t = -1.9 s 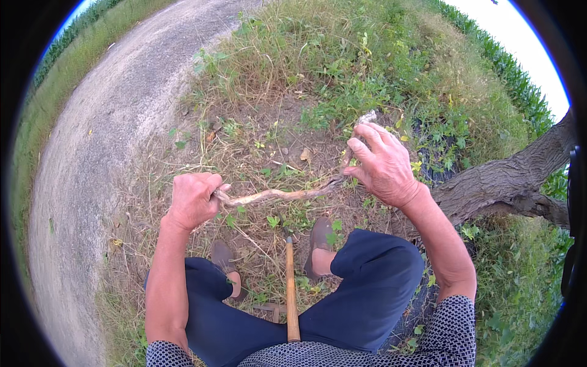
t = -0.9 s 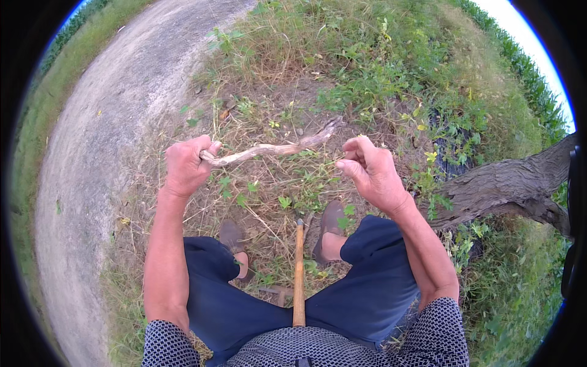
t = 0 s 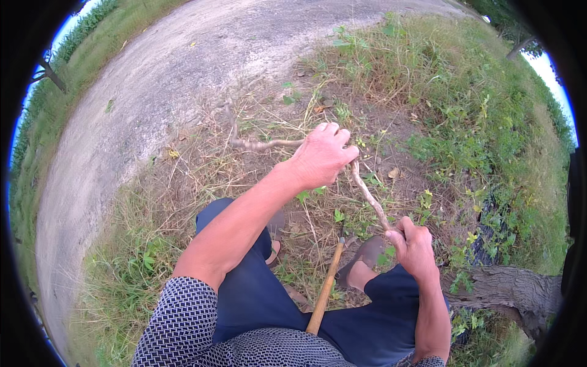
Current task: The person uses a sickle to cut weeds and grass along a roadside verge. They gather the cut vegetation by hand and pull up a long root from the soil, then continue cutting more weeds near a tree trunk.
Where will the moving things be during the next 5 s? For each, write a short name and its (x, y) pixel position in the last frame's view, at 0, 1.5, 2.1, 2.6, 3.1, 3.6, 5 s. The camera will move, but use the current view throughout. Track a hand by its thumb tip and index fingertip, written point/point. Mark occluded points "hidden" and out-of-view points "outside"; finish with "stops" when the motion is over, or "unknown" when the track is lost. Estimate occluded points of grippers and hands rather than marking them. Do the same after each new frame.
crooked wooden stick: (355, 170) (367, 81) (417, 104) (412, 182) (407, 204) (424, 220) (457, 208)
wooden-handled sickle: (328, 280) (333, 278) (463, 280) (433, 308) (395, 333) (405, 326) (400, 354)
left hand: (345, 161)/(345, 154) (356, 157)/(352, 167) (345, 137)/(336, 135) (347, 176)/(340, 170) (361, 187)/(355, 179) (382, 202)/(378, 194) (409, 198)/(405, 194)
right hand: (390, 233)/(400, 232) (313, 289)/(320, 292) (437, 315)/(435, 309) (397, 347)/(399, 347) (372, 354)/(370, 354) (393, 338)/(388, 337) outside

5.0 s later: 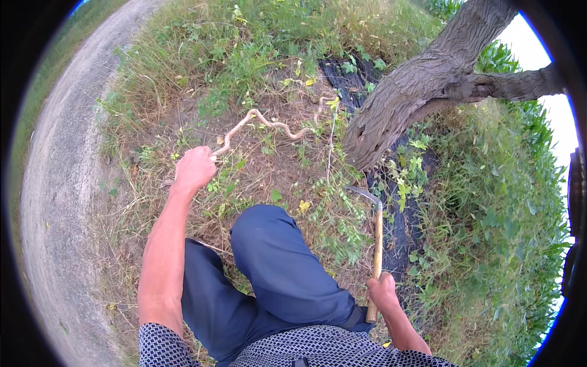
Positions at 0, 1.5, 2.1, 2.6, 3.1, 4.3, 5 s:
crooked wooden stick: (257, 114) (214, 100) (212, 109) (198, 108) (214, 96) (211, 86) (200, 83)
wooden-handled sickle: (378, 243) (284, 130) (307, 97) (293, 113) (338, 97) (310, 75) (254, 99)
bunch of leafy weeds and vines: (335, 216) (251, 171) (251, 171) (251, 171) (251, 171) (251, 171) (226, 124)
left hand: (209, 160)/(206, 160) (196, 137)/(193, 140) (185, 149)/(182, 150) (174, 149)/(170, 151) (185, 138)/(180, 140) (184, 124)/(179, 126) (177, 118)/(172, 120)
right hand: (370, 280)/(375, 280) (288, 156)/(289, 156) (293, 124)/(295, 125) (296, 142)/(298, 142) (320, 109)/(320, 111) (291, 90)/(292, 93) (265, 104)/(270, 107)

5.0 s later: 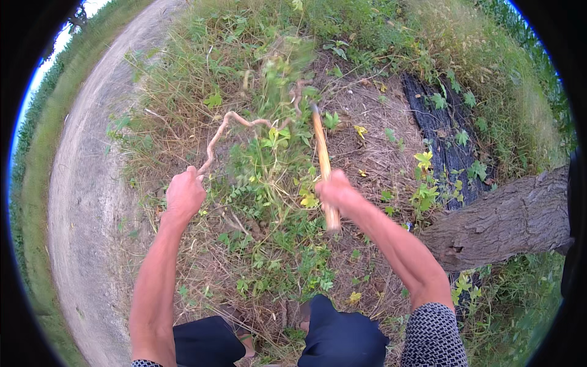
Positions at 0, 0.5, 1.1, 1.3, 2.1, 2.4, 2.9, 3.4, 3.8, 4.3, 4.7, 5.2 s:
crooked wooden stick: (238, 118) (251, 111) (233, 141) (222, 155) (239, 192) (214, 246) (207, 261) (212, 257) (213, 256) (213, 264) (214, 260) (217, 257)
wooden-handled sickle: (323, 156) (332, 142) (374, 232) (361, 160) (397, 273) (394, 324) (405, 284) (279, 182) (447, 249) (424, 340) (310, 209) (391, 245)
bunch of leafy weeds and vines: (280, 174) (285, 176) (288, 196) (288, 196) (292, 256) (271, 332) (270, 323) stops
left hand: (203, 177)/(196, 178) (213, 171)/(207, 173) (206, 198)/(202, 198) (197, 211)/(193, 211) (208, 249)/(207, 246) (194, 293)/(194, 286) (192, 305)/(190, 295) (192, 304)/(191, 298) (194, 299)/(195, 293) (193, 303)/(192, 297) stops
right hand: (339, 172)/(345, 171) (329, 166)/(333, 169) (377, 301)/(382, 293) (362, 229)/(374, 224) (393, 335)/(407, 326) outside (396, 351)/(409, 347) (359, 219)/(359, 209) (450, 318)/(459, 311) outside (370, 272)/(377, 263) (416, 301)/(423, 295)

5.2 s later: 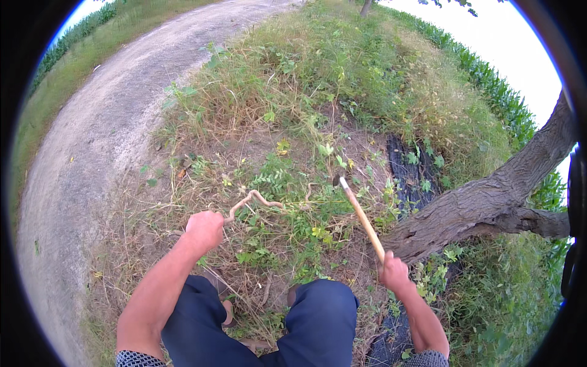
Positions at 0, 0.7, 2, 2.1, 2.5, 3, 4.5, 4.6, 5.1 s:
crooked wooden stick: (256, 194) (257, 218) (256, 216) (254, 216) (266, 219) (263, 216) (261, 217) (268, 218) (281, 224)
wooden-handled sickle: (364, 220) (365, 256) (374, 228) (382, 257) (388, 289) (402, 230) (356, 242) (359, 267) (359, 294)
bunch of leafy weeds and vines: (303, 216) (296, 238) (311, 233) (312, 232) (323, 233) (322, 237) (320, 240) (328, 242) (328, 250)
left hand: (215, 230)/(214, 226) (210, 247)/(212, 242) (211, 246)/(212, 243) (210, 246)/(212, 242) (216, 246)/(217, 242) (216, 240)/(215, 237) (211, 237)/(209, 233) stops
right hand: (382, 265)/(387, 260) (378, 315)/(386, 308) (402, 285)/(407, 281) (402, 315)/(408, 311) (382, 346)/(390, 344) (393, 265)/(398, 265) (351, 266)/(354, 264) (351, 300)/(354, 297) (342, 347)/(351, 344)

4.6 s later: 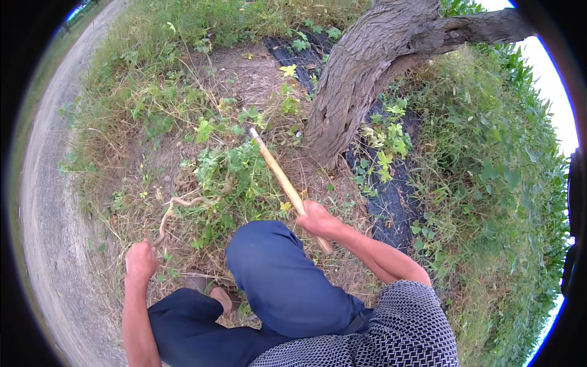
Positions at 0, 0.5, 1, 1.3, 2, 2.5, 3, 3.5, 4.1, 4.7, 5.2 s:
crooked wooden stick: (178, 200) (186, 197) (133, 212) (130, 185) (187, 167) (184, 180) (188, 182) (189, 181) (197, 180) (190, 183) (198, 185)
wooden-handled sickle: (284, 182) (308, 206) (300, 200) (289, 197) (306, 179) (330, 180) (354, 235) (343, 212) (360, 246) (339, 167) (373, 248)
bunch of leafy weeds and vines: (238, 179) (249, 185) (232, 185) (230, 185) (226, 195) (208, 213) stops
left hand: (149, 253)/(146, 251) (144, 253)/(141, 251) (108, 274)/(104, 274) (104, 261)/(100, 262) (163, 212)/(162, 210) (162, 228)/(161, 226) (164, 230)/(164, 228) (163, 228)/(163, 225) (166, 228)/(166, 225) (164, 228)/(163, 226) (172, 226)/(171, 224)
right hand: (299, 220)/(302, 213) (329, 268)/(337, 259) (326, 253)/(333, 246) (324, 250)/(330, 240) (332, 244)/(339, 235) (349, 236)/(358, 227) (365, 304)/(376, 297) (361, 284)/(370, 277) (377, 297)/(385, 290) (360, 257)/(369, 252) (391, 310)/(400, 304)

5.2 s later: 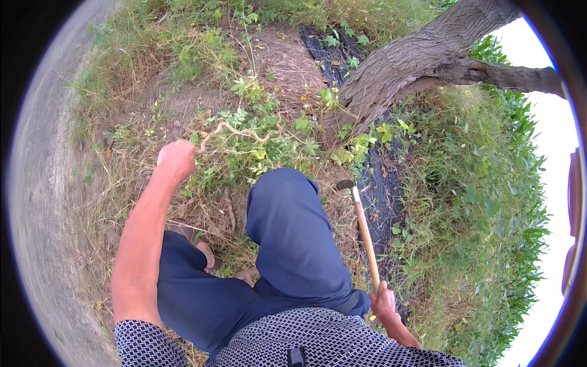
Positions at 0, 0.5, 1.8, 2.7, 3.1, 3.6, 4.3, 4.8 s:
crooked wooden stick: (228, 127) (229, 126) (218, 130) (203, 137) (209, 135) (209, 141) (196, 127) (203, 123)
wooden-handled sickle: (365, 232) (348, 159) (331, 127) (285, 77) (337, 141) (346, 218) (288, 73) (226, 60)
bunch of leafy weeds and vines: (257, 142) (257, 142) (245, 117) (239, 109) (245, 99) (248, 113) (239, 108) (239, 108)
left hand: (188, 159)/(186, 158) (188, 161)/(186, 159) (178, 169)/(176, 168) (165, 179)/(162, 179) (171, 177)/(168, 176) (170, 181)/(169, 179) (161, 170)/(159, 169) (166, 165)/(164, 166)
right hand: (372, 294)/(381, 289) (352, 213)/(360, 208) (323, 184)/(324, 181) (312, 107)/(315, 105) (362, 209)/(371, 200) (367, 277)/(370, 273) (308, 135)/(315, 129) (265, 73)/(265, 69)

